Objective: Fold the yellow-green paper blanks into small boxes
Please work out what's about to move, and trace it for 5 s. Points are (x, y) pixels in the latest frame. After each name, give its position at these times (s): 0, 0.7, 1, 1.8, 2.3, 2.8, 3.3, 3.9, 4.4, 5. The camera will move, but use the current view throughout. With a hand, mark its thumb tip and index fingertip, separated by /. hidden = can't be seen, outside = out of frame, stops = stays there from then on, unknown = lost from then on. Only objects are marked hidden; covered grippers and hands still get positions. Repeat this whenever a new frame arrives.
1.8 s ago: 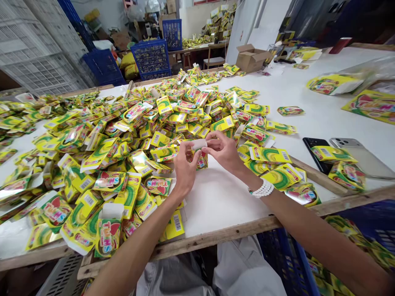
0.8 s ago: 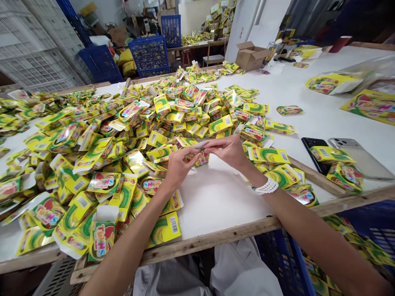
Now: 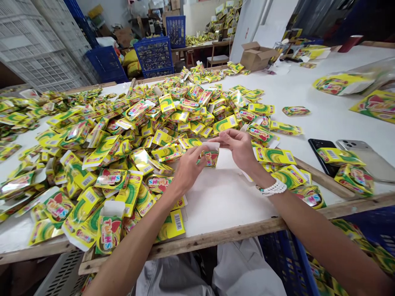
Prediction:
yellow-green paper box: (209, 155) (209, 156) (207, 158) (208, 158) (217, 144) hidden hidden hidden hidden hidden
yellow-green paper box: hidden hidden hidden hidden (193, 145) (202, 150) (205, 148) (209, 144) (208, 152) (210, 158)
left hand: (204, 156)/(211, 149) (203, 155)/(204, 146) (205, 149)/(205, 150) (205, 153)/(207, 154) (190, 154)/(188, 145) (199, 153)/(200, 154) (207, 147)/(194, 140) (208, 149)/(203, 131) (207, 153)/(211, 142) (207, 155)/(206, 145)
right hand: (217, 133)/(217, 137) (207, 143)/(208, 142) (205, 149)/(205, 145) (207, 156)/(201, 149) (230, 135)/(231, 133) (210, 149)/(209, 141) (206, 147)/(207, 133) (208, 142)/(211, 126) (208, 145)/(211, 141) (210, 142)/(212, 143)

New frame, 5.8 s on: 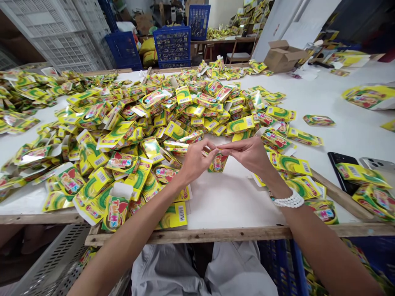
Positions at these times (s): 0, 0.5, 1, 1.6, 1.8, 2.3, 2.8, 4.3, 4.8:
yellow-green paper box: (217, 160) (217, 161) (216, 162) (217, 163) (229, 150) hidden hidden hidden hidden
yellow-green paper box: (209, 159) (209, 159) (209, 159) (209, 159) (209, 159) (209, 159) (208, 168) (217, 147) (217, 151)
left hand: (219, 150)/(217, 152) (220, 152)/(217, 153) (223, 153)/(215, 158) (221, 154)/(221, 155) (207, 143)/(212, 136) (203, 152)/(205, 154) (209, 175)/(208, 155) (217, 152)/(218, 134) (220, 149)/(225, 140)
right hand: (217, 151)/(217, 147) (219, 149)/(218, 149) (221, 157)/(218, 150) (219, 157)/(216, 153) (227, 143)/(232, 147) (325, 129)/(341, 96) (226, 145)/(221, 145) (225, 143)/(223, 135) (225, 141)/(228, 133)

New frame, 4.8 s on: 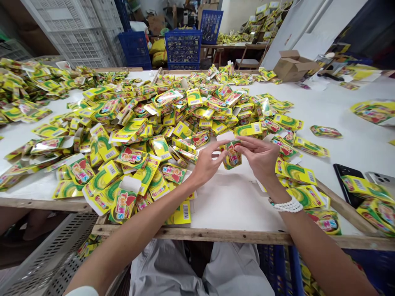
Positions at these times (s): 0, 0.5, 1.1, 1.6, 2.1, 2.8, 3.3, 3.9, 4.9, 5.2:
yellow-green paper box: (231, 152) (226, 153) (229, 155) (225, 156) (228, 156) (225, 158) (227, 158) (228, 155) (227, 160) (226, 160)
left hand: (229, 152)/(233, 144) (228, 151)/(223, 145) (224, 160)/(230, 150) (225, 156)/(232, 152) (229, 154)/(221, 148) (230, 155)/(234, 150) (227, 152)/(232, 149) (225, 158)/(227, 147) (223, 156)/(227, 155) (225, 157)/(224, 153)
right hand: (234, 145)/(237, 137) (229, 147)/(232, 142) (232, 144)/(232, 144) (230, 148)/(227, 149) (227, 149)/(230, 146) (227, 153)/(229, 149) (230, 150)/(230, 148) (232, 145)/(231, 145) (234, 152)/(230, 147) (232, 151)/(232, 145)

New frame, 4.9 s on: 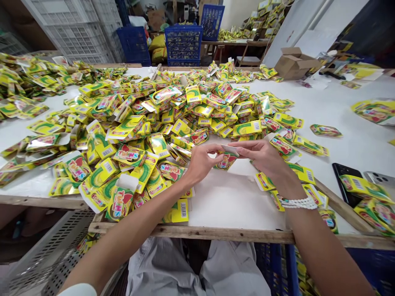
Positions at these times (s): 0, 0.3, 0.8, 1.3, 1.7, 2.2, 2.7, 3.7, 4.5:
left hand: (222, 155)/(226, 154) (224, 155)/(223, 152) (226, 152)/(223, 147) (229, 153)/(223, 151) (229, 151)/(225, 149) (230, 153)/(225, 155) (229, 152)/(226, 154) (227, 152)/(225, 153) (224, 152)/(223, 155)
right hand: (233, 150)/(229, 145) (231, 149)/(231, 144) (225, 147)/(224, 144) (227, 148)/(225, 145) (226, 149)/(223, 145) (226, 151)/(230, 149) (228, 152)/(228, 150) (223, 152)/(218, 150) (222, 154)/(224, 146)

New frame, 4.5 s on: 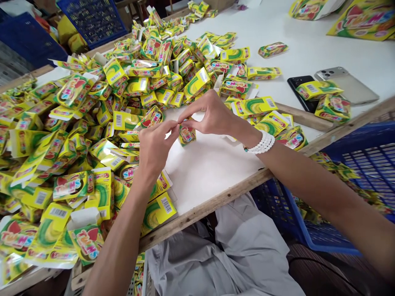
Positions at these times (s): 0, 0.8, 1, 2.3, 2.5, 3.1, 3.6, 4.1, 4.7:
yellow-green paper box: (187, 133) outside hidden hidden hidden hidden hidden hidden hidden
yellow-green paper box: (151, 118) (151, 118) (165, 124) (183, 134) (172, 122) (173, 123) (177, 126) (181, 125) (180, 128)
left hand: (176, 126)/(179, 129) (160, 134)/(157, 122) (161, 136)/(164, 131) (187, 135)/(182, 117) (179, 119)/(161, 110) (178, 119)/(169, 116) (181, 119)/(170, 118) (181, 124)/(181, 124) (177, 119)/(176, 117)
right hand: (177, 128)/(176, 119) (201, 87)/(206, 78) (220, 63)/(207, 54) (175, 119)/(171, 104) (176, 117)/(175, 95) (172, 113)/(174, 109) (173, 114)/(182, 123) (177, 107)/(178, 108) (176, 115)/(179, 114)

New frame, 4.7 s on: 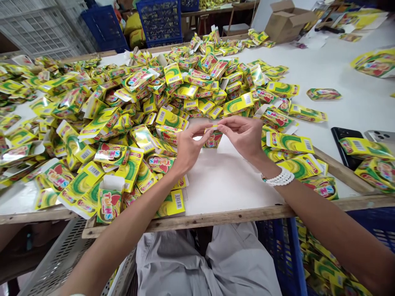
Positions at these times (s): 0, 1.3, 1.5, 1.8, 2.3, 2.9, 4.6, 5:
yellow-green paper box: (168, 134) (168, 134) (168, 134) (168, 134) (168, 134) (168, 134) (168, 134) (182, 133)
left hand: (217, 129)/(214, 127) (218, 140)/(213, 134) (223, 142)/(215, 139) (222, 143)/(216, 138) (218, 131)/(213, 131) (218, 133)/(210, 136) (191, 143)/(196, 137) (188, 134)/(194, 136)
right hand: (216, 125)/(218, 126) (220, 133)/(220, 137) (216, 137)/(218, 136) (216, 134)/(215, 133) (215, 129)/(216, 132) (216, 133)/(216, 136) unknown

